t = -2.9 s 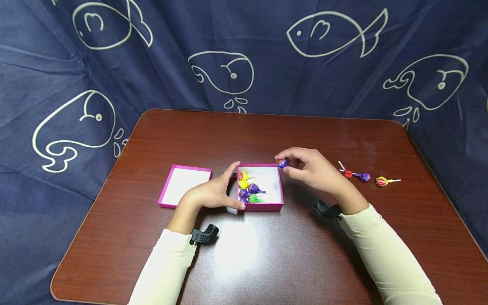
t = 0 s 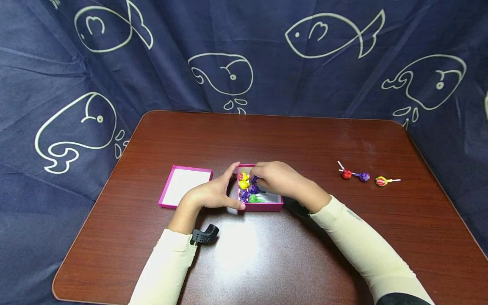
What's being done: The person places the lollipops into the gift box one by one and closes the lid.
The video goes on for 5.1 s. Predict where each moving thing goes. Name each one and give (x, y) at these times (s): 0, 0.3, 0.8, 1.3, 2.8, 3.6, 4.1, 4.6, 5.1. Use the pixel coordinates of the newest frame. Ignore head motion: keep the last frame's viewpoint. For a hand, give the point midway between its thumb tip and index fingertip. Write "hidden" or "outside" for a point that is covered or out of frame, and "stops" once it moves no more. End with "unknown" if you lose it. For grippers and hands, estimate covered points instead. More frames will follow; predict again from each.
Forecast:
yellow and red lollipop: (381, 181) (381, 181) (381, 181) hidden (381, 181) (380, 182) (368, 178) (347, 177) (323, 174)
right hand: (260, 180) (268, 175) (304, 165) (344, 166) (384, 180) (384, 183) (372, 180) (350, 180) (327, 177)

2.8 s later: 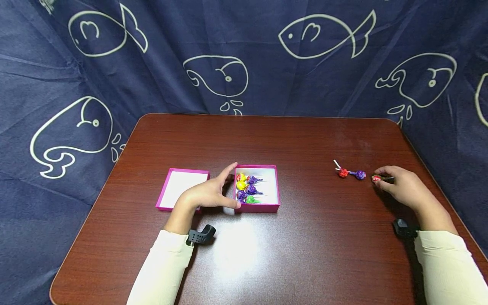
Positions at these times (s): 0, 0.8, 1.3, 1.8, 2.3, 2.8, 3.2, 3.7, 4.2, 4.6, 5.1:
yellow and red lollipop: (377, 179) (376, 180) (363, 176) (343, 175) (318, 173) (285, 171) (264, 173) (245, 186) (242, 196) stops
right hand: (380, 178) (380, 181) (367, 178) (345, 178) (323, 176) (290, 174) (270, 176) (252, 187) (249, 197) stops

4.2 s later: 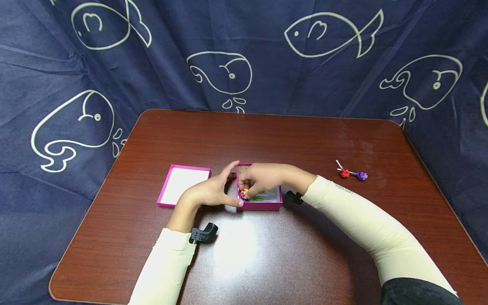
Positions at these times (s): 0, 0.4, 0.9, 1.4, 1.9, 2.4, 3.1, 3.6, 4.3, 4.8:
purple lollipop: (362, 176) (362, 176) (362, 176) (362, 176) (362, 176) (362, 176) (362, 176) (363, 174) (365, 173) (370, 167)
right hand: (251, 195) (252, 195) (252, 193) (267, 170) (306, 161) (339, 160) (365, 166) (365, 173) (367, 174) (371, 169)

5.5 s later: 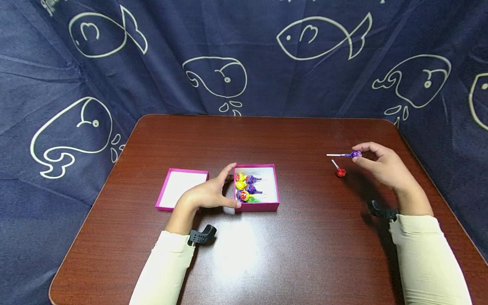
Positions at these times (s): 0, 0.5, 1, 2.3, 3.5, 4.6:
purple lollipop: (356, 154) (335, 154) (321, 152) (283, 154) (255, 165) (246, 181)
right hand: (358, 156) (338, 156) (323, 152) (286, 154) (257, 167) (248, 183)

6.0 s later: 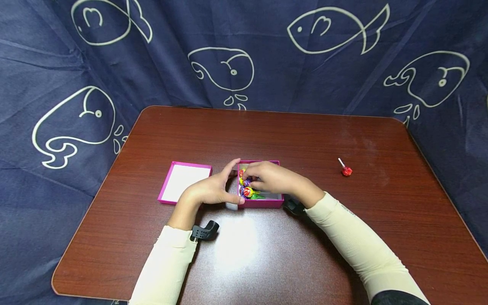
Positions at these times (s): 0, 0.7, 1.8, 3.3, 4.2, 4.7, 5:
red lollipop: (347, 171) (347, 171) hidden (346, 170) (326, 166) (317, 163) (314, 161)
right hand: (251, 184) (261, 176) (331, 167) (350, 172) (328, 167) (320, 165) (316, 163)

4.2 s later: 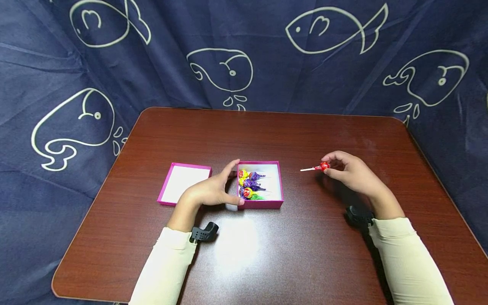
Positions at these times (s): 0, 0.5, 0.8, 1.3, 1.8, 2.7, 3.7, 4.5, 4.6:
red lollipop: (325, 166) (316, 163) (313, 162) (303, 158) (291, 156) (264, 162) (252, 171) (248, 174) (247, 174)
right hand: (327, 167) (320, 165) (316, 163) (306, 160) (293, 157) (267, 163) (254, 173) stops

